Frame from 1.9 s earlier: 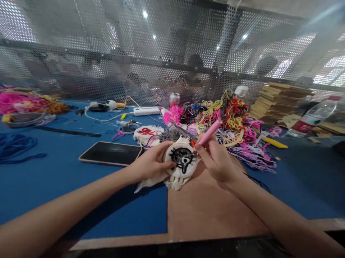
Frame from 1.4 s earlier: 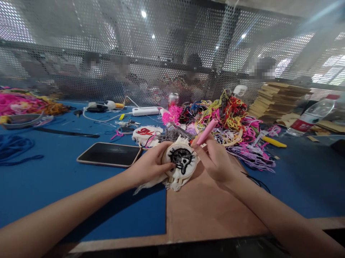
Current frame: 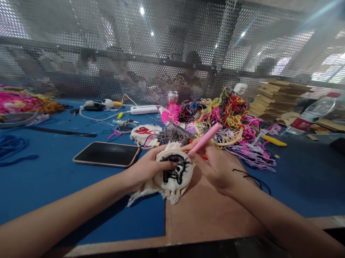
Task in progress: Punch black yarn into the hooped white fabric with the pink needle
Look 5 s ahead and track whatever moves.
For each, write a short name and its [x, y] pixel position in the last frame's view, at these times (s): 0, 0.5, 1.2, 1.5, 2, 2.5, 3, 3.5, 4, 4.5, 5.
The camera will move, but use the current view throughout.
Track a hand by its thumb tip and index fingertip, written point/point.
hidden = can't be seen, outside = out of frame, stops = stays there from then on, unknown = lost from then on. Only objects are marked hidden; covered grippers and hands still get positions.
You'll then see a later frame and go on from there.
pink punch needle: [205, 138] [209, 135] [205, 138] [201, 144] [188, 165] [194, 147] [203, 141] [203, 143] [208, 144] [211, 141] [208, 144]
right hand: [189, 154]/[187, 148] [194, 149]/[192, 146] [189, 155]/[190, 146] [186, 158]/[183, 152] [184, 164]/[180, 166] [184, 159]/[180, 154] [191, 152]/[185, 149] [190, 155]/[183, 154] [191, 159]/[187, 156] [195, 153]/[191, 150] [190, 156]/[187, 152]

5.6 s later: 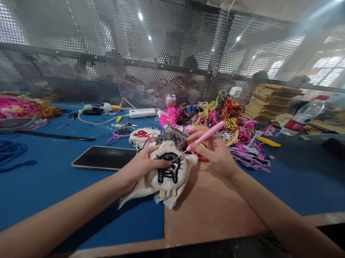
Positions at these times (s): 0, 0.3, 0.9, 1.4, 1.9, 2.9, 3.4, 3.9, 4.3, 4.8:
wooden embroidery hoop with white fabric: [168, 169] [163, 155] [140, 133] [163, 170] [161, 174] [144, 152] [152, 159] [155, 162] [161, 179] [166, 174]
pink punch needle: [206, 136] [184, 108] [135, 52] [178, 135] [159, 146] [137, 121] [145, 130] [149, 136] [156, 149] [168, 146]
left hand: [176, 164]/[176, 151] [168, 149]/[167, 138] [144, 126]/[144, 114] [171, 159]/[172, 146] [169, 155]/[171, 158] [149, 127]/[154, 128] [159, 138]/[160, 138] [161, 143]/[164, 144] [168, 159]/[171, 157] [174, 169]/[176, 152]
right hand: [193, 146]/[191, 144] [174, 127]/[176, 125] [128, 86]/[140, 86] [171, 145]/[178, 149] [181, 143]/[179, 138] [203, 148]/[208, 153] outside unknown

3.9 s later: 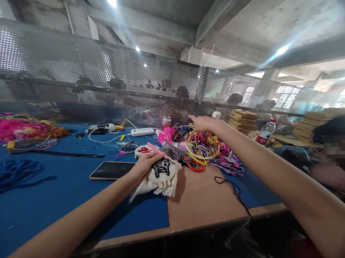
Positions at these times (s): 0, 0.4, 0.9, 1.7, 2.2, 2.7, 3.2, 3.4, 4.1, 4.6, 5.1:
wooden embroidery hoop with white fabric: [161, 170] [166, 182] [169, 179] [169, 181] [169, 181] [169, 181] [169, 181] [169, 181] [175, 179] stops
pink punch needle: [157, 150] [162, 160] [170, 158] [178, 154] [174, 155] [174, 150] [174, 154] [178, 155] [188, 154] stops
left hand: [166, 155]/[167, 157] [171, 167]/[172, 166] [175, 174]/[176, 163] [168, 157]/[174, 160] [176, 135]/[177, 139] [171, 130]/[173, 134] unknown

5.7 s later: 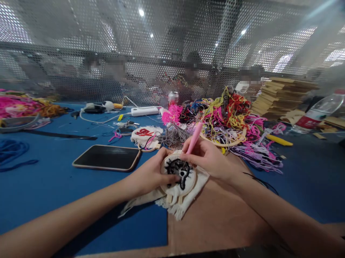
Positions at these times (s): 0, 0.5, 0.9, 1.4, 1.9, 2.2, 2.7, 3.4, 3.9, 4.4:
pink punch needle: [194, 140] [194, 143] [195, 146] [194, 154] [190, 150] [193, 146] [194, 158] [199, 146] [192, 155] [197, 144]
right hand: [181, 157]/[184, 152] [186, 158]/[184, 154] [188, 161]/[185, 159] [186, 167]/[188, 168] [184, 165]/[182, 164] [185, 161]/[183, 159] [186, 168]/[186, 168] [186, 160]/[189, 161] [184, 167]/[188, 165] [185, 158]/[187, 159]

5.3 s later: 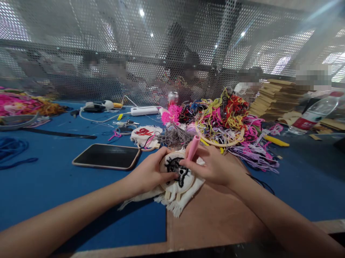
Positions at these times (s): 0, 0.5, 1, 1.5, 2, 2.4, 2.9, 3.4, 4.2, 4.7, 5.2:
pink punch needle: [192, 150] [189, 163] [200, 142] [202, 143] [184, 166] [191, 144] [200, 144] [201, 149] [189, 155] [198, 144] [203, 144]
right hand: [182, 163]/[186, 162] [183, 169]/[188, 169] [189, 156]/[190, 158] [191, 154]/[192, 158] [183, 166]/[186, 168] [184, 159]/[184, 158] [189, 155]/[190, 158] [188, 158]/[192, 162] [186, 163]/[185, 164] [190, 156]/[188, 156] [192, 154]/[189, 153]

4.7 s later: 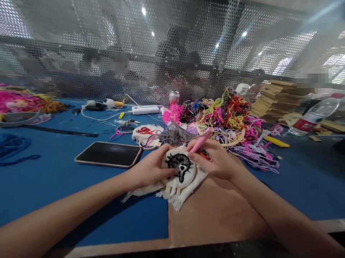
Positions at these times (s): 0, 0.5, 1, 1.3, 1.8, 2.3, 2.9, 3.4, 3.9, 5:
pink punch needle: [200, 143] [204, 143] [204, 144] [202, 146] [201, 146] [202, 146] [190, 161] [202, 143] [203, 145] [193, 169]
right hand: [191, 154]/[189, 154] [193, 152]/[191, 152] [192, 154]/[189, 153] [189, 157]/[188, 157] [189, 158]/[187, 158] [190, 156]/[189, 156] [184, 160]/[188, 163] [191, 152]/[189, 153] [190, 155]/[187, 154] [188, 163]/[181, 164]

